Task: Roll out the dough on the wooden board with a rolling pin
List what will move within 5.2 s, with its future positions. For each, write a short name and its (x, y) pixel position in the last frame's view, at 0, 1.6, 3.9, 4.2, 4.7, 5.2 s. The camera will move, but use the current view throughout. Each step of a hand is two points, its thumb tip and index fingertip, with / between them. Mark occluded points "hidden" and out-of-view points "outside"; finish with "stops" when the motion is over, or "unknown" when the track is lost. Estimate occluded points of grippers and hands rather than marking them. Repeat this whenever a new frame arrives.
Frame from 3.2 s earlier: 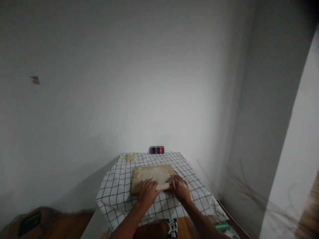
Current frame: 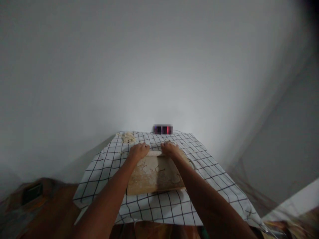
light wooden rolling pin: hidden (157, 172) (168, 152) (167, 151) (167, 150) (169, 154)

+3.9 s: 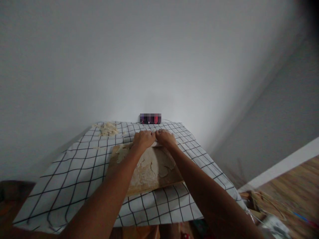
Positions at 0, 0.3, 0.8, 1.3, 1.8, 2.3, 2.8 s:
light wooden rolling pin: (155, 144) (154, 143) (154, 142) (156, 147) (156, 153) (157, 156) (156, 153)

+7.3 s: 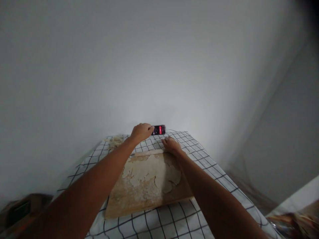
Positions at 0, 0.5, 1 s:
left hand: (154, 129)/(150, 134) (150, 151)/(146, 154) unknown

